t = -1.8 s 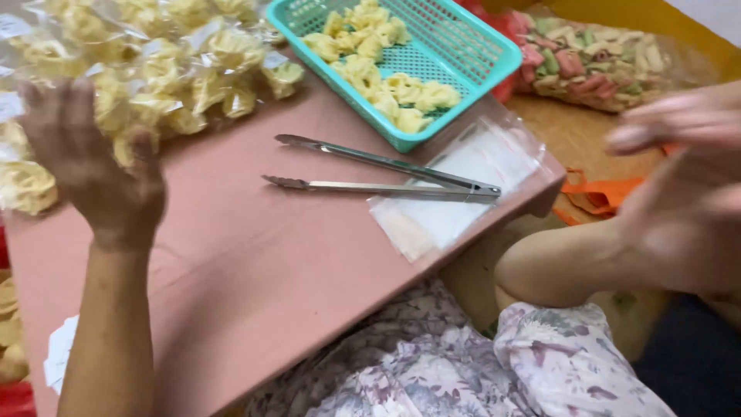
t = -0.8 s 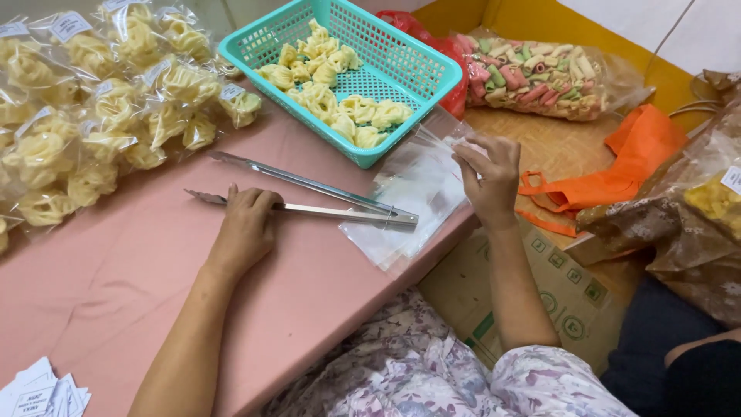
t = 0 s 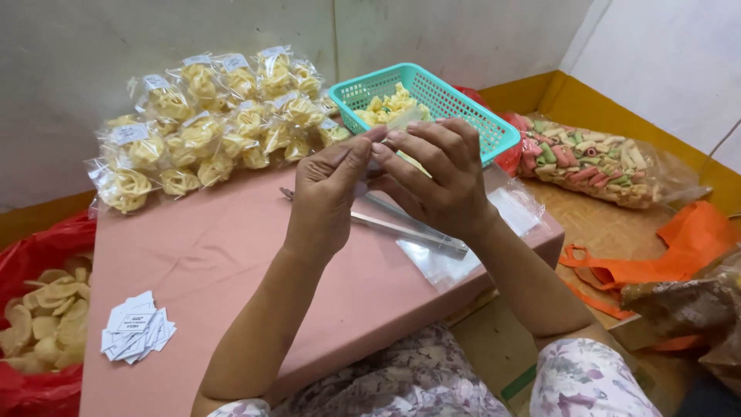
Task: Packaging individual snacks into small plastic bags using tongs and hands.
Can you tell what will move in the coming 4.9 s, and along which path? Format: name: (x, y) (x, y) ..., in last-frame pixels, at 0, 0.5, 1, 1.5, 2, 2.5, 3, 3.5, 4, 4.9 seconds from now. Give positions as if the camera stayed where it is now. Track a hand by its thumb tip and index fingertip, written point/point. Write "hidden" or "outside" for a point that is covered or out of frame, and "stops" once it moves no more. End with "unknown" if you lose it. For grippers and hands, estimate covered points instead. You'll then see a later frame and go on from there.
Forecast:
metal tongs: (382, 220) (382, 220) (382, 220) (382, 220) (382, 220) (364, 207) (369, 208) (374, 206) (488, 103) (456, 74)
small clear plastic bag: (388, 145) (348, 150) (328, 145) (351, 125) (365, 165) (285, 131) (288, 138) (282, 145) (232, 147) (277, 158)
left hand: (364, 140)/(382, 128) (298, 108)/(331, 107) (298, 111)/(323, 103) (332, 128)/(337, 101) (359, 213)/(331, 102) (270, 169)/(258, 90) (274, 176)/(254, 90) (273, 185)/(248, 93) (241, 187)/(202, 85) (270, 197)/(243, 95)
right hand: (376, 178)/(379, 154) (390, 177)/(396, 183) (323, 156)/(320, 128) (331, 175)/(331, 161) (349, 192)/(324, 181) (371, 227)/(371, 207) (493, 226)/(476, 226) (371, 235)/(376, 201) (461, 132)/(468, 98) (436, 91)/(428, 91)

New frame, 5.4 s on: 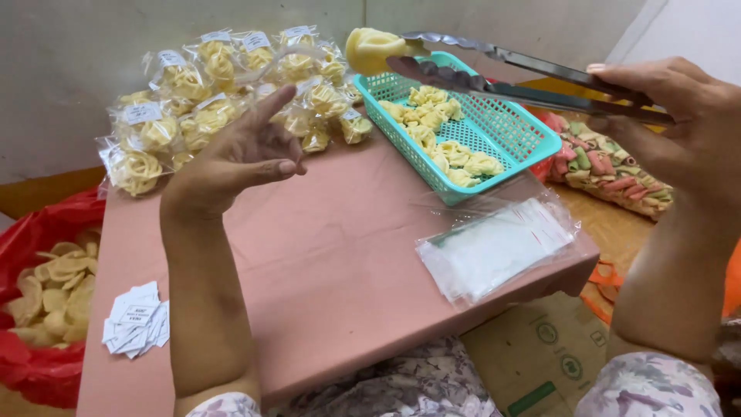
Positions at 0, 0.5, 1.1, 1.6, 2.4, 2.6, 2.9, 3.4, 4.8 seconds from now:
metal tongs: (567, 90) (572, 137) (566, 168) (574, 115) (598, 103) (567, 110) (575, 108) (642, 118) (597, 102)
small clear plastic bag: (278, 104) (293, 150) (370, 170) (381, 146) (252, 86) (255, 83) (275, 100) (306, 123) (368, 141)
yellow curly cracker: (374, 50) (338, 112) (338, 192) (324, 186) (233, 118) (226, 119) (237, 133) (272, 145) (318, 172)
yellow curly cracker: hidden hidden hidden hidden hidden hidden (457, 84) (402, 26) (360, 149)
left hand: (292, 171)/(292, 88) (303, 210)/(318, 120) (357, 228)/(385, 165) (346, 225)/(356, 117) (237, 142)/(231, 92) (231, 145)/(222, 86) (246, 151)/(239, 93) (277, 166)/(291, 119) (322, 187)/(312, 172)
right hand: (581, 118)/(597, 65) (602, 138)/(608, 89) (549, 134)/(500, 118) (487, 124)/(451, 115) (545, 115)/(560, 99) (535, 119)/(537, 111) (546, 112)/(543, 93) (652, 138)/(686, 82) (631, 76)/(602, 39)

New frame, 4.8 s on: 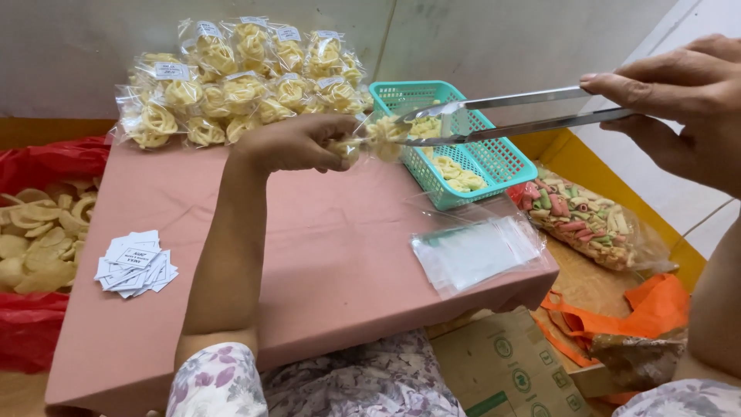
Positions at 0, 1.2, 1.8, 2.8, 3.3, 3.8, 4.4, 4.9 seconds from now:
metal tongs: (591, 107) outside (466, 45) (406, 73) (400, 69) (393, 72) (295, 161) (99, 216)
small clear plastic bag: (394, 131) (353, 115) (390, 90) (385, 99) (383, 99) (387, 124) outside outside
yellow curly cracker: (345, 151) (325, 160) (375, 161) (340, 149) (321, 144) (337, 171) (47, 246) (74, 394)
yellow curly cracker: (386, 137) (370, 108) (386, 87) (343, 111) (335, 111) (343, 134) outside (26, 380)
left hand: (345, 164)/(341, 149) (355, 143)/(368, 117) (378, 128)/(379, 67) (354, 142)/(336, 82) (335, 139)/(334, 83) (344, 154)/(351, 115) outside outside/(6, 337)
right hand: (602, 111)/(586, 81) (645, 34)/(660, 11) (419, 67)/(420, 78) (363, 83)/(367, 85) (362, 95)/(362, 90) (350, 107)/(355, 91) (318, 181)/(319, 161) (127, 262)/(154, 241)

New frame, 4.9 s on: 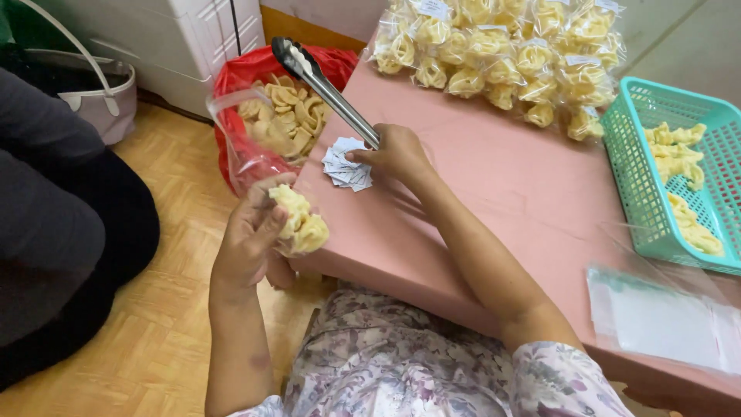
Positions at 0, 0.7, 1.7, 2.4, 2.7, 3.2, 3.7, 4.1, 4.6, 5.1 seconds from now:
metal tongs: (347, 114) (346, 117) (513, 122) (526, 186) (558, 189) (575, 183) (561, 214) (671, 305) (655, 306) (664, 252)
small clear plastic bag: (276, 185) (285, 186) (415, 206) (470, 228) (470, 228) (470, 228) (470, 228) (470, 228) (470, 228) (428, 215)
yellow curly cracker: (308, 234) (323, 230) (410, 249) (451, 260) (451, 260) (451, 260) (451, 260) (451, 260) (451, 260) (413, 245)
yellow curly cracker: (289, 208) (296, 207) (420, 222) hidden hidden hidden (489, 237) (489, 237) (489, 237) (434, 221)
small white paper label: hidden hidden (473, 159) (503, 232) (498, 212) (505, 213) (486, 199) (475, 202) (482, 222) (529, 148)
left hand: (282, 208)/(288, 174) (288, 205)/(297, 183) (427, 201)/(402, 169) (507, 230)/(519, 208) (496, 208)/(487, 212) (505, 215)/(497, 222) (479, 200)/(482, 204) (455, 193)/(471, 189) (472, 215)/(487, 210) (454, 151)/(430, 160)
right hand: (349, 158)/(370, 150) (359, 156)/(367, 152) (485, 165)/(492, 167) (504, 226)/(501, 224) (533, 206)/(509, 206) (515, 225)/(517, 225) (583, 260)/(548, 234) (659, 318)/(689, 293) (650, 311)/(648, 287) (636, 252)/(639, 234)

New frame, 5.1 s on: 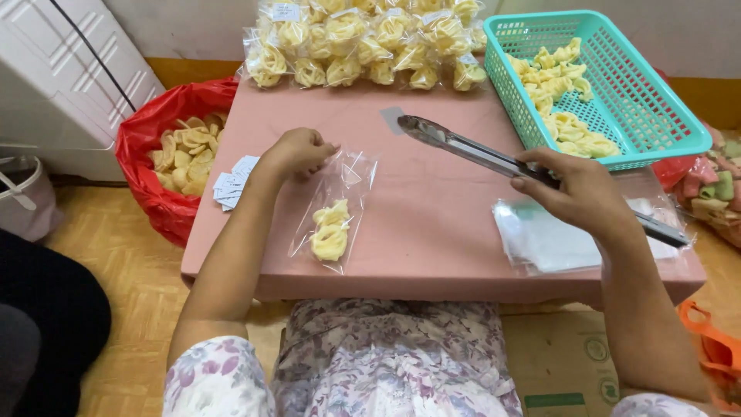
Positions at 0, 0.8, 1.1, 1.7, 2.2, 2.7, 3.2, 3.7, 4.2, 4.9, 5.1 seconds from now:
metal tongs: (538, 176) (543, 158) (589, 153) (613, 179) (587, 178) (582, 166) (556, 156) (579, 154) (568, 135) (539, 126) (536, 131)
small clear plastic bag: (337, 211) (344, 210) (360, 196) (395, 205) (386, 206) (389, 200) (399, 196) (389, 192) (387, 193) (386, 201) (386, 202)
yellow curly cracker: (332, 215) (336, 217) (347, 212) (364, 234) (352, 231) (353, 229) (365, 228) (354, 223) stops
small white paper label: (394, 120) (386, 160) (394, 157) (383, 200) hidden hidden hidden hidden hidden hidden hidden
left hand: (338, 144)/(317, 159) (338, 172)/(336, 176) (348, 167)/(347, 171) (357, 198)/(361, 200) (346, 207)/(355, 203) (364, 239)/(348, 182) (374, 249)/(368, 194) (366, 240)/(360, 195) (366, 238)/(358, 200) (365, 243)/(358, 203) (365, 247)/(358, 205)
right hand: (515, 185)/(516, 167) (506, 167)/(502, 160) (553, 169)/(545, 161) (598, 192)/(578, 163) (544, 194)/(534, 166) (518, 182)/(508, 172) (493, 183)/(492, 172) (531, 184)/(521, 151) (516, 171)/(491, 144) (504, 152)/(486, 160) (502, 156)/(493, 171)

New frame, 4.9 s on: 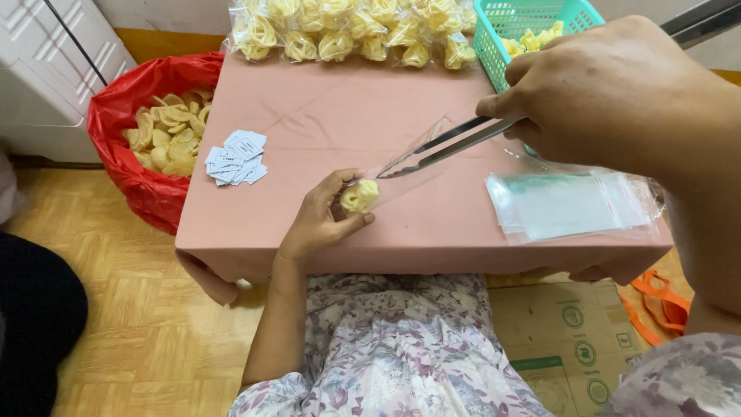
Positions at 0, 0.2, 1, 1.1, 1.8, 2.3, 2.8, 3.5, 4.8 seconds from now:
metal tongs: (556, 90) (553, 95) (602, 96) (555, 138) (509, 168) stops
small clear plastic bag: (391, 174) (391, 175) (311, 139) (310, 138) (401, 160) (418, 185) (418, 198) (413, 214) (411, 167)
yellow curly cracker: hidden hidden (331, 191) (331, 192) (399, 208) (417, 222) (417, 227) (417, 230) (408, 192)
yellow curly cracker: (360, 196) (360, 196) (311, 171) (309, 170) (390, 183) (410, 198) (413, 199) (411, 207) (414, 160)
left hand: (372, 216)/(364, 176) (372, 220)/(364, 178) (324, 189)/(311, 154) (317, 188)/(309, 155) (381, 194)/(382, 164) (397, 188)/(394, 171) (393, 171)/(393, 159) (406, 228)/(402, 193) (397, 188)/(391, 163)
right hand: (520, 117)/(499, 127) (517, 121)/(505, 138) (581, 126)/(595, 81) (529, 149)/(540, 124) (494, 178)/(511, 142) (436, 185)/(436, 179) (447, 182)/(444, 172) (444, 198)/(434, 215) (425, 192)/(429, 161)

